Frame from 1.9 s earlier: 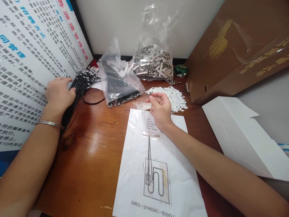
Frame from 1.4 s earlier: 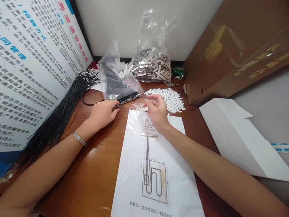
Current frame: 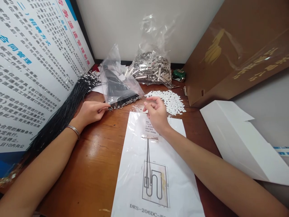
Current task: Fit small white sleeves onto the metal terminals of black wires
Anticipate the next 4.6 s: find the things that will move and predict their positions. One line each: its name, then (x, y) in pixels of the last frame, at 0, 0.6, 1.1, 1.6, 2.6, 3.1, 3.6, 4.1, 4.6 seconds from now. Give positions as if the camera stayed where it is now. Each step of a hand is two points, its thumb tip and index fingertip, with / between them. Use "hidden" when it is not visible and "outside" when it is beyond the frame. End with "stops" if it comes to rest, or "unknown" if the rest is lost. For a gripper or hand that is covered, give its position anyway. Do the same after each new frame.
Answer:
left hand: (105, 109)/(109, 107) (110, 109)/(112, 109) (112, 109)/(112, 108) (112, 108)/(110, 106) (110, 108)/(110, 107) (112, 110)/(110, 109) (111, 110)/(110, 108) (113, 110)/(111, 109) (115, 109)/(112, 108)
right hand: (145, 103)/(147, 100) (144, 103)/(146, 101) (143, 103)/(146, 101) (143, 104)/(145, 101) (140, 105)/(142, 104) (116, 108)/(115, 109) (115, 106)/(114, 108) (117, 104)/(117, 106) (115, 106)/(114, 109)

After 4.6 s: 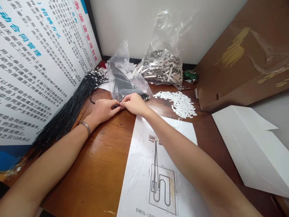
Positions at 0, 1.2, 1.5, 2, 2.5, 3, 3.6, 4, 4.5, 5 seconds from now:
black wire with metal terminal: hidden hidden hidden hidden (120, 110) (138, 108) (152, 101) (142, 136) (119, 170) (113, 169)
left hand: (122, 107)/(119, 106) (123, 109)/(119, 107) (122, 109)/(118, 107) (124, 110)/(119, 108) (121, 108)/(119, 106) (122, 111)/(120, 109) (128, 108)/(134, 108) (121, 152)/(145, 129) (148, 135)/(144, 141) (143, 123)/(138, 124)
right hand: (122, 104)/(121, 107) (129, 107)/(131, 111) (122, 108)/(129, 111) (126, 110)/(126, 112) (126, 127)/(129, 129) (168, 104)/(174, 110) (203, 89)/(194, 95) unknown

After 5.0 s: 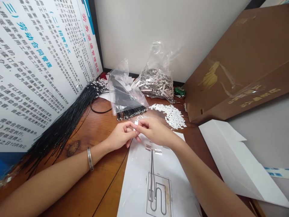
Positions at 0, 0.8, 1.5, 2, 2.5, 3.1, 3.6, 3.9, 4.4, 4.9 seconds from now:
black wire with metal terminal: (114, 177) (115, 171) (115, 172) (116, 170) (116, 171) (116, 169) (116, 169) stops
small white sleeve: hidden hidden (154, 110) (143, 125) (141, 127) stops
left hand: (142, 132)/(137, 133) (142, 133)/(137, 134) (143, 132)/(139, 134) (142, 126)/(142, 130) stops
right hand: (134, 126)/(143, 135) (151, 107)/(149, 105) (156, 111)/(155, 111) (142, 124)/(141, 123) (142, 125)/(140, 124) (143, 125)/(144, 126) stops

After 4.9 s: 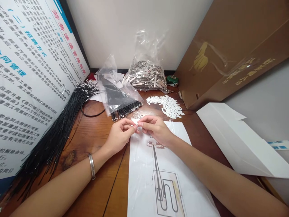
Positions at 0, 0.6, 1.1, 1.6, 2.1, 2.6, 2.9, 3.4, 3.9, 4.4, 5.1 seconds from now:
black wire with metal terminal: (117, 174) (117, 175) (118, 175) (117, 176) (117, 179) (115, 179) (114, 180) (112, 181) (111, 181) stops
right hand: (139, 124)/(139, 124) (138, 124)/(139, 124) (137, 124)/(138, 124) (138, 123)/(137, 124) (138, 123)/(139, 127) (139, 124)/(140, 128) (139, 125)/(141, 129) stops

